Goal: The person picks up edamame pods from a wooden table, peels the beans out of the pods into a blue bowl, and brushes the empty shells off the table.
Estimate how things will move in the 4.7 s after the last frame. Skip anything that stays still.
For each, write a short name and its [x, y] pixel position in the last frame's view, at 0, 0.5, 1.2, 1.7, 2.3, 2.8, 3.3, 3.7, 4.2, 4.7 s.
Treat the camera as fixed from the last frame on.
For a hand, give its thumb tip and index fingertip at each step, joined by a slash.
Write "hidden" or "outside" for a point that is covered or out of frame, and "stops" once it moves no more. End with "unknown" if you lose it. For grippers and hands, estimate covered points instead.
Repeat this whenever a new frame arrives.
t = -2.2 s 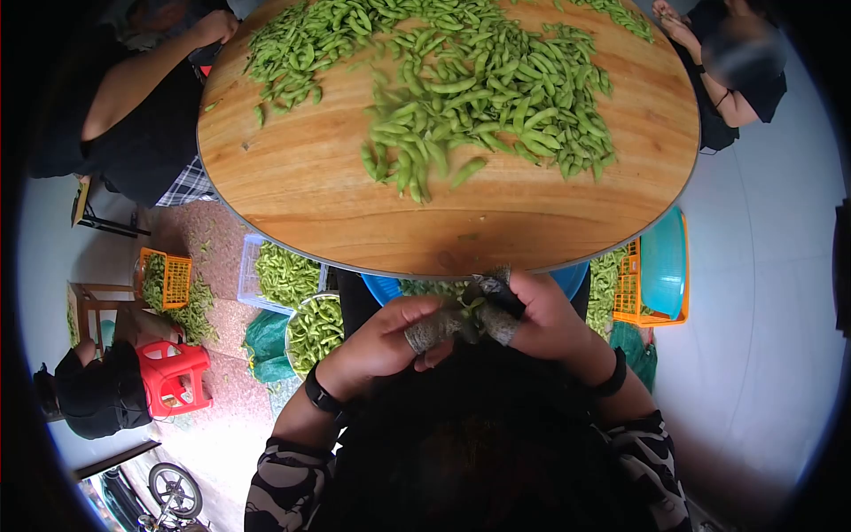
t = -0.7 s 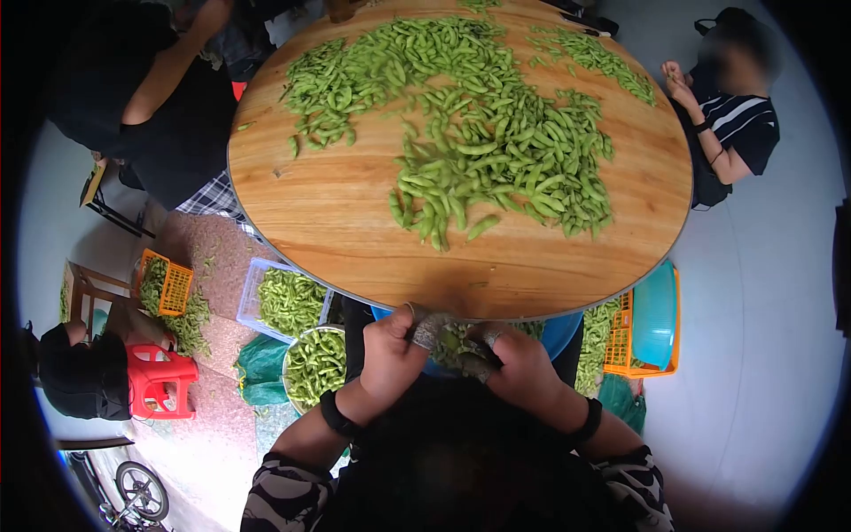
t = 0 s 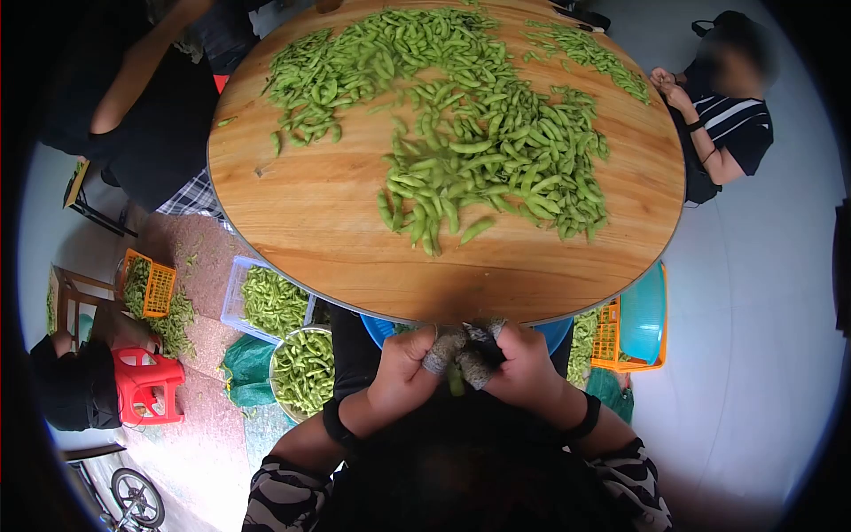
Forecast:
small black snips: [484, 346] [483, 343] [496, 304] [492, 318] [480, 324] [506, 323] [494, 352] [491, 339] [486, 335] [498, 344]
green edamame pod: [456, 379] [384, 353] hidden hidden hidden hidden hidden hidden hidden hidden
green edamame pod: [477, 227] [477, 227] [466, 305] [464, 304] [457, 321] [461, 323] [454, 341] [449, 348] [455, 338] [448, 341]
left hand: [453, 345]/[459, 346] [377, 318]/[383, 321] [435, 311]/[444, 301] [454, 337]/[457, 317] [455, 344]/[456, 323] [447, 354]/[452, 353] [441, 360]/[447, 360] [441, 342]/[453, 348] [436, 340]/[449, 325] [421, 343]/[420, 333]
right hand: [462, 357]/[470, 330] [475, 348]/[472, 322] [483, 311]/[473, 281] [492, 344]/[474, 320] [478, 346]/[457, 326] [492, 343]/[484, 314] [487, 365]/[484, 337] [470, 361]/[461, 337] [468, 356]/[476, 332] [482, 358]/[490, 336]

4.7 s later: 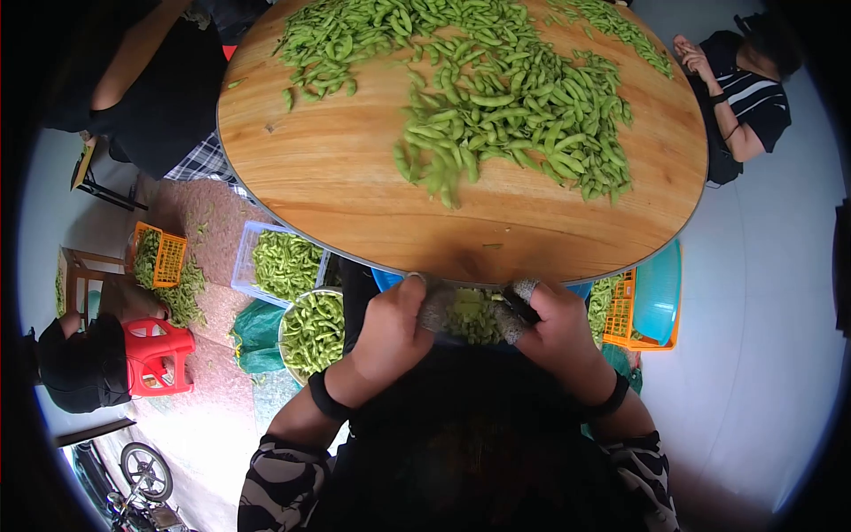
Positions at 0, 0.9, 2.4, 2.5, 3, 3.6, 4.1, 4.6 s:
small black snips: [519, 305] [525, 269] [509, 298] [510, 299] [519, 293] [504, 291] [499, 285] [501, 280]
green edamame pod: [464, 301] [498, 258] [484, 293] [483, 292] [489, 309] [469, 308] [469, 305] [472, 297]
left hand: [436, 300]/[436, 289] [475, 287]/[476, 291] [470, 313]/[468, 294] [477, 315]/[469, 294] [484, 330]/[487, 323] [473, 329]/[476, 326] [473, 332]/[486, 323] [453, 311]/[459, 295]
right hand: [501, 318]/[510, 295] [507, 274]/[505, 246] [507, 322]/[491, 307] [510, 322]/[496, 309] [510, 311]/[508, 295] [488, 315]/[486, 306] [493, 316]/[482, 303] [490, 310]/[482, 296]

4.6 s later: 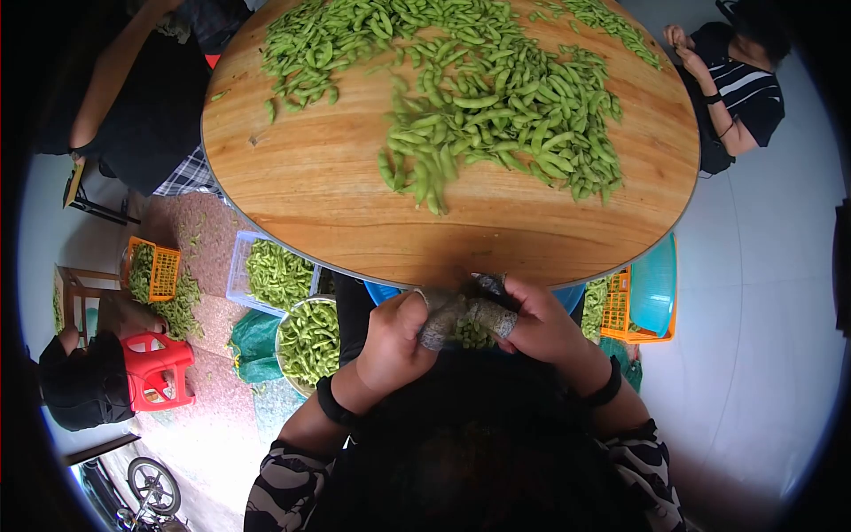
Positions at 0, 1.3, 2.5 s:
small black snips: [491, 287] [633, 300] [498, 298]
green edamame pod: hidden [375, 176] [474, 291]
left hand: [443, 320]/[449, 305] [386, 196]/[368, 194] [458, 305]/[472, 295]
right hand: [481, 319]/[472, 305] [620, 297]/[627, 274] [495, 316]/[476, 278]

